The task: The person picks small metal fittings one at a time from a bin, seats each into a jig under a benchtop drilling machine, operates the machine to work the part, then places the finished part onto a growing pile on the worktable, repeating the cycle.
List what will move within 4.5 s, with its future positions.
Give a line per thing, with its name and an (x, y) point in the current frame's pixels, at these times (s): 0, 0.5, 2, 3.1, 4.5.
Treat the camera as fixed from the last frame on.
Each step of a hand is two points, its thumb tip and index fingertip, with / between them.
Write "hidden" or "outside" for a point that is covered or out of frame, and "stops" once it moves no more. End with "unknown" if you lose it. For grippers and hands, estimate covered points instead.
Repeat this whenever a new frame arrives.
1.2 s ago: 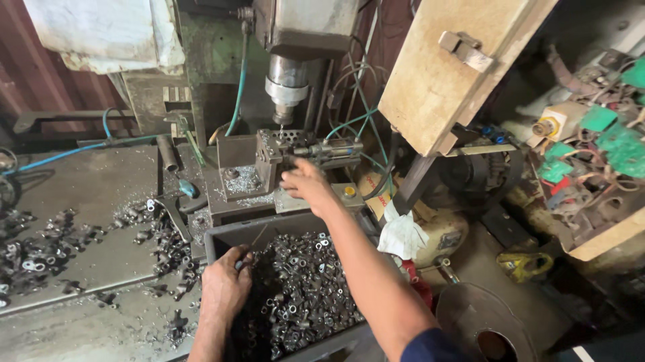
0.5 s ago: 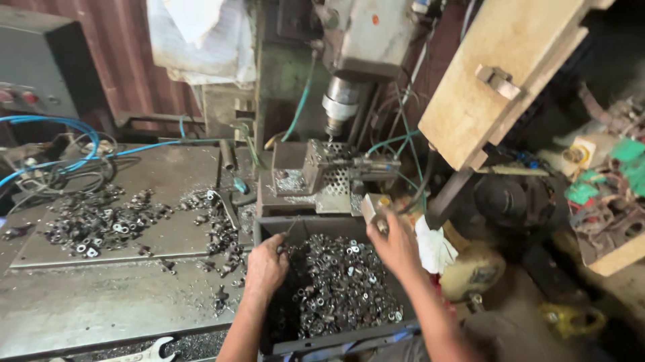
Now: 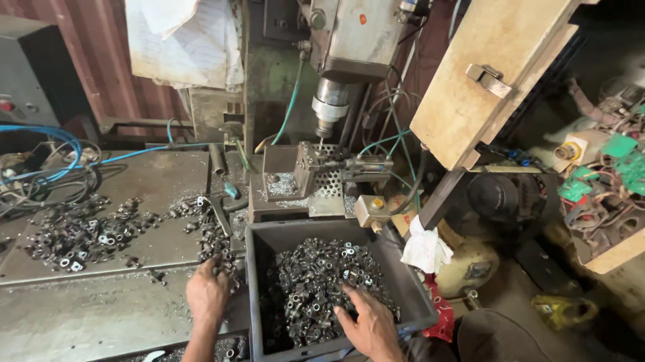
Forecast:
thin metal pick tool: (219, 261) (205, 284) hidden hidden (280, 255)
small metal fitting: hidden hidden (356, 293) (356, 302) (325, 190)
left hand: (222, 267)/(220, 255) (203, 306)/(209, 285) (310, 297)/(308, 293) (293, 194)/(291, 191) (276, 263)/(272, 257)
right hand: (338, 308)/(346, 285) (336, 310)/(343, 288) (345, 299)/(343, 283) (341, 314)/(341, 297) (326, 190)/(325, 189)

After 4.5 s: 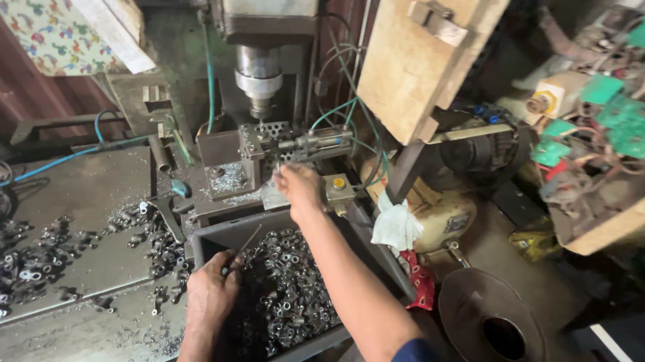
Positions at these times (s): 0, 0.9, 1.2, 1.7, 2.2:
thin metal pick tool: (240, 251) (238, 248) (232, 235) (160, 282) (144, 289)
small metal fitting: (279, 171) (266, 145) stops
left hand: (236, 261)/(231, 254) (236, 255)/(231, 245) (233, 251)/(230, 236) (162, 284)/(157, 279) (159, 298)/(159, 306)
right hand: (283, 169)/(283, 168) (328, 190)/(336, 170) (322, 224)/(331, 197) (306, 307)/(313, 279) (306, 308)/(314, 284)

